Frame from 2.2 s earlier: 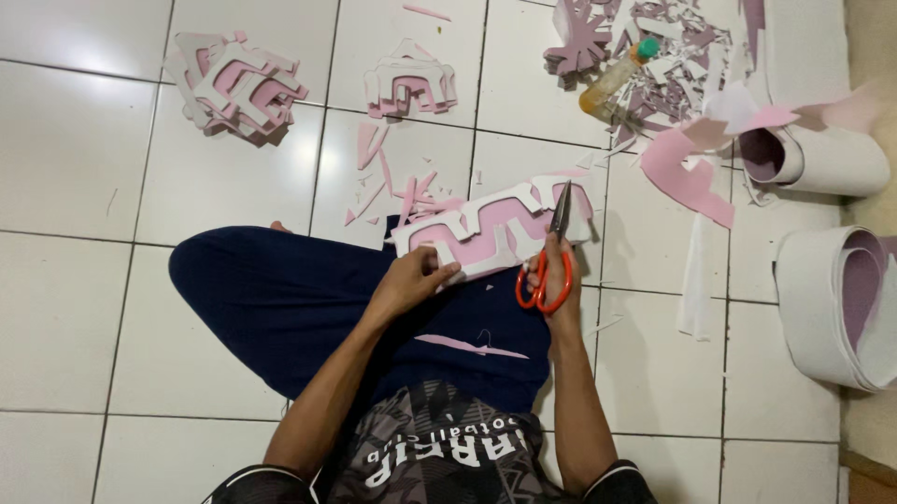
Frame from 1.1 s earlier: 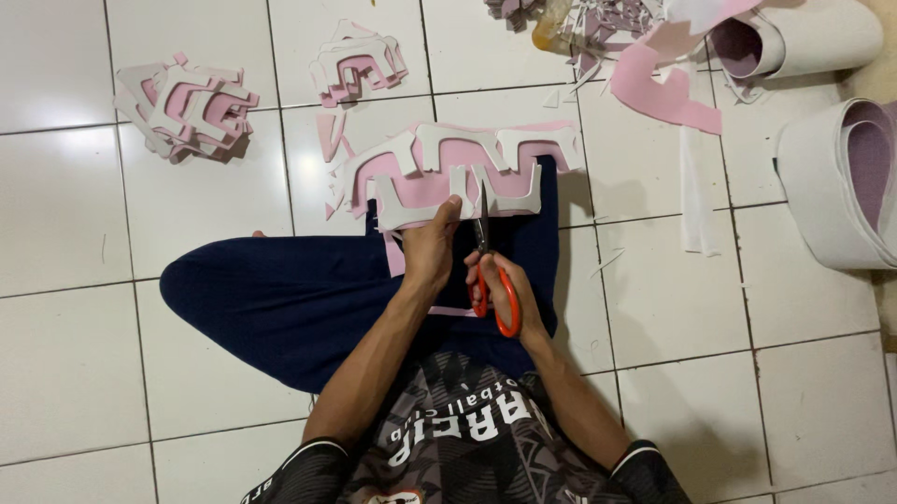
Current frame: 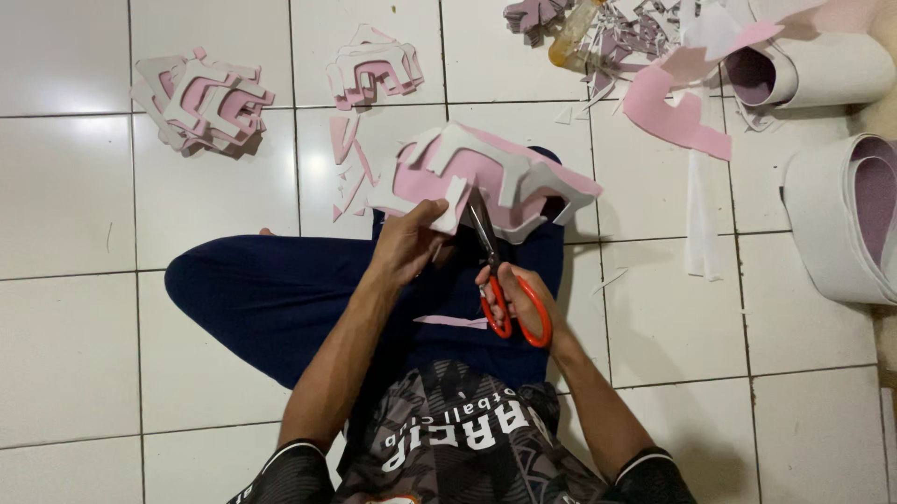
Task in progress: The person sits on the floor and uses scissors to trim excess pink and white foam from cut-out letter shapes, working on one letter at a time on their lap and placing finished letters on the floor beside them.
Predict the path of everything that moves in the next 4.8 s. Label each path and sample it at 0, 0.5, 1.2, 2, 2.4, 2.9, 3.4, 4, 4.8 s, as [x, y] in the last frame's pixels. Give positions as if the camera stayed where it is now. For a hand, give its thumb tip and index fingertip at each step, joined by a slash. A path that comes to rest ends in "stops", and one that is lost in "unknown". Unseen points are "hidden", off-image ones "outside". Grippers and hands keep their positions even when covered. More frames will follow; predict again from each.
orange-handled scissors: [499, 269] [563, 245] [562, 253] [521, 262] [503, 267] [487, 276] [486, 263] [462, 271] [451, 251]
pink foam strip with white letter shapes: [479, 179] [509, 145] [527, 175] [502, 173] [491, 188] [474, 177] [408, 170] [420, 202] [420, 217]
left hand: [438, 204]/[441, 206] [477, 169]/[488, 155] [495, 192]/[508, 172] [467, 199]/[474, 173] [470, 216]/[473, 188] [422, 135]/[433, 131] [402, 187]/[396, 167] [414, 222]/[405, 200] [366, 245]/[363, 208]
right hand: [508, 261]/[483, 281] [550, 250]/[551, 263] [563, 258]/[545, 268] [529, 266]/[506, 278] [502, 256]/[480, 269] [480, 271]/[477, 288] [502, 249]/[462, 274] [451, 259]/[448, 277] [447, 266]/[453, 262]

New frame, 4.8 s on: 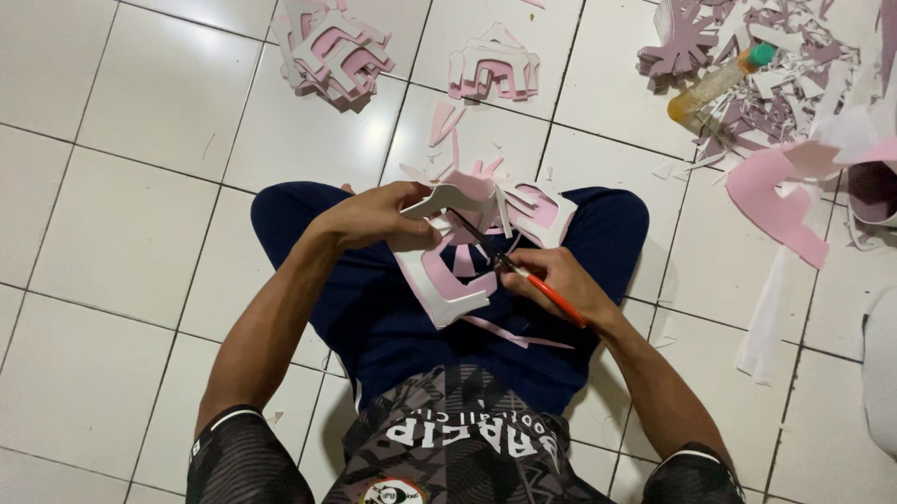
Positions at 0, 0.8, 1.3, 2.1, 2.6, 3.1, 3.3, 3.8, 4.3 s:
orange-handled scissors: [510, 266] [509, 249] [515, 251] [516, 261] [513, 268] [518, 269] [518, 272] [525, 265] [571, 276]
pink foam strip with white letter shapes: [498, 224] [505, 184] stops
white and pink foam letter: hidden [412, 175] [429, 177] [437, 179] [437, 190] [466, 219] [473, 223] [451, 230] [488, 73]
left hand: [433, 233]/[438, 197] [442, 181]/[441, 181] [464, 195]/[466, 189] [467, 217]/[461, 189] [459, 195]/[461, 187] [478, 209]/[478, 204] [473, 197]/[477, 181] [468, 221]/[465, 222] [475, 70]/[474, 71]
right hand: [503, 279]/[507, 277] [497, 252]/[488, 252] [509, 253]/[495, 267] [510, 267]/[496, 267] [505, 273]/[489, 279] [512, 268]/[492, 280] [518, 262]/[494, 282] [524, 275]/[507, 278] [572, 271]/[549, 281]

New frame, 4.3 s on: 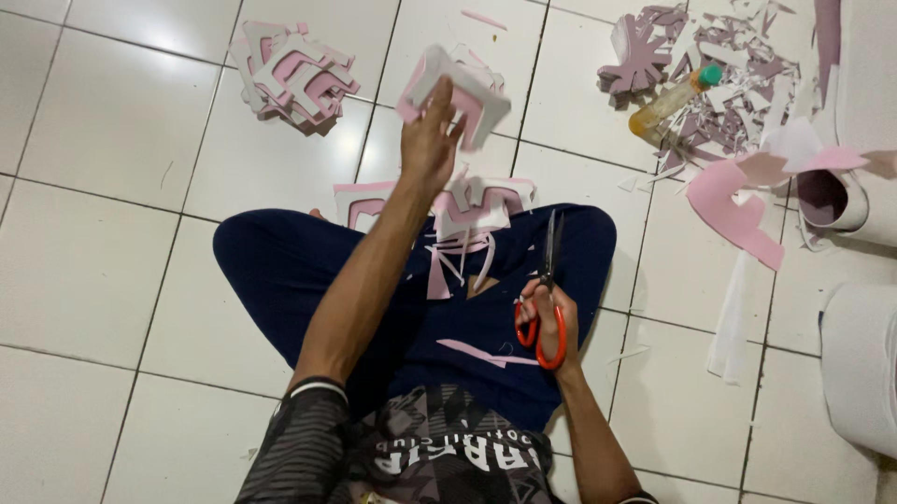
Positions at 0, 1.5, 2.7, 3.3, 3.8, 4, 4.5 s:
orange-handled scissors: [545, 291] [571, 343] [524, 357] [519, 305] [527, 291] [525, 289] [517, 293]
pink foam strip with white letter shapes: [442, 203] [592, 163] [532, 229] [531, 234] [527, 236] [576, 248] [576, 248]
white and pink foam letter: hidden hidden hidden hidden hidden [473, 231] [454, 214]
left hand: [441, 92]/[440, 92] [573, 172]/[568, 185] [510, 214]/[499, 230] [507, 228]/[498, 243] [508, 240]/[492, 255] [502, 241]/[487, 254] [486, 234]/[485, 238]
right hand: [545, 287]/[524, 296] [564, 334]/[551, 331] [537, 346]/[505, 353] [516, 301]/[501, 314] [524, 287]/[506, 297] [524, 282]/[507, 299] [512, 301]/[498, 301]

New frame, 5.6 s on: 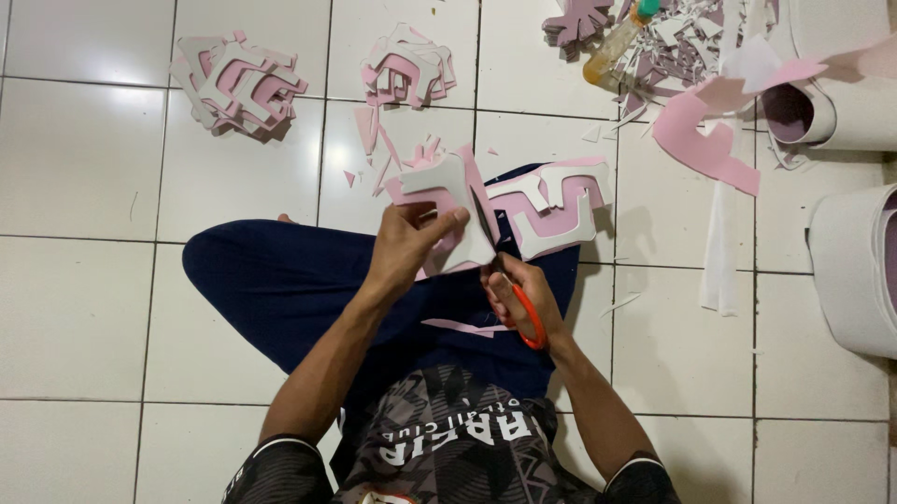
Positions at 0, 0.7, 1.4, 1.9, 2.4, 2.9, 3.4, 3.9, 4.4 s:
orange-handled scissors: [505, 270] [504, 267] [502, 263] [537, 272] [610, 233] [552, 271] [522, 273] [520, 275] [507, 290]
pink foam strip with white letter shapes: [552, 204] [552, 204] [552, 204] [552, 204] [537, 208] [482, 133] [488, 183] [475, 212] [474, 204]
white and pink foam letter: [446, 210] [453, 235] [428, 240] [421, 73] [411, 68] stops
left hand: [462, 215]/[462, 211] [457, 208]/[460, 187] [443, 224]/[453, 208] [417, 103]/[422, 101] [536, 269]/[538, 247] [490, 167]/[495, 159] [474, 225]/[477, 202] [458, 203]/[472, 177] [472, 217]/[473, 185]
right hand: [493, 276]/[486, 282] [501, 266]/[481, 278] [502, 270]/[498, 288] [530, 270]/[521, 284] [584, 227]/[599, 229] [533, 278]/[533, 269] [520, 284]/[500, 282] [512, 287]/[515, 292] [504, 264]/[482, 279]

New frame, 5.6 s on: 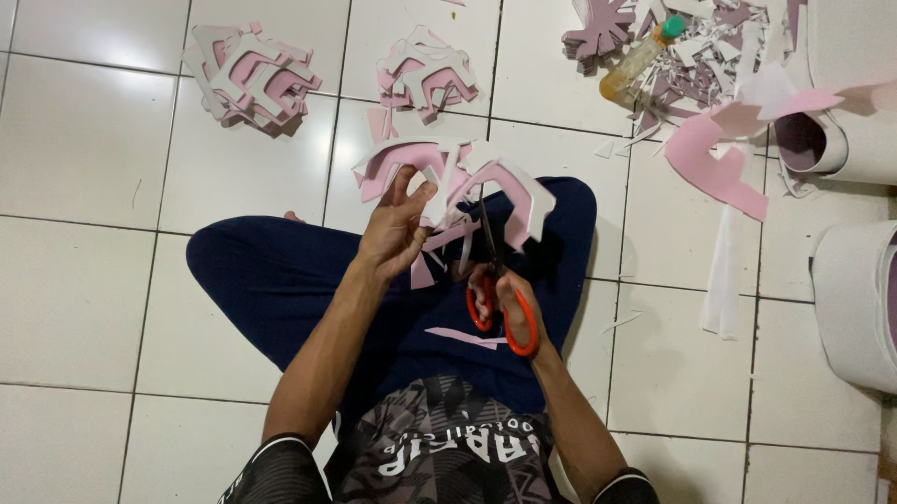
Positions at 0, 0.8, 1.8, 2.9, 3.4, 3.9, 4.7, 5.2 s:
orange-handled scissors: [498, 280] [512, 299] [490, 306] [518, 259] [472, 258] [493, 257] [483, 273] [482, 278]
pink foam strip with white letter shapes: [455, 185] [429, 187] [448, 208] [410, 194] stops
white and pink foam letter: hidden hidden hidden [351, 151] [374, 195] [369, 188] [412, 220] [423, 232]
left hand: [427, 190]/[417, 167] [421, 186]/[416, 170] [434, 225]/[437, 202] [373, 184]/[370, 165] [404, 197]/[418, 201] [417, 214]/[417, 182] [438, 226]/[434, 224] [442, 242]/[440, 246]
right hand: [507, 278]/[472, 285] [517, 298]/[490, 307] [471, 285]/[467, 293] [521, 255]/[500, 270] [462, 265]/[459, 272] [487, 261]/[475, 273] [475, 282]/[460, 284] [474, 284]/[468, 300]

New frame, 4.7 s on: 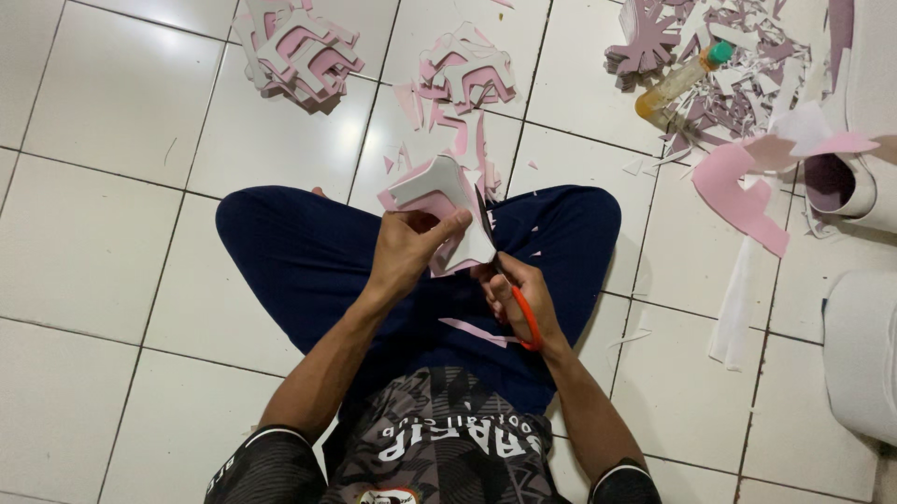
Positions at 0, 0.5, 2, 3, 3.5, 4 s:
orange-handled scissors: [502, 272] [500, 277] [555, 271] [508, 276] [517, 263] [516, 272]
pink foam strip with white letter shapes: [468, 151] [468, 151] [468, 151] [439, 98] [523, 149] [526, 166]
white and pink foam letter: [440, 210] [448, 224] [478, 58] [475, 68] stops
left hand: [464, 220]/[459, 218] [465, 236]/[461, 240] [463, 78]/[452, 86] [437, 119]/[432, 127] [501, 178]/[492, 201] [498, 193]/[490, 203]
right hand: [495, 279]/[476, 281] [493, 281]/[482, 297] [560, 261]/[535, 276] [502, 274]/[490, 280] [509, 266]/[496, 266] [509, 269]/[501, 291]

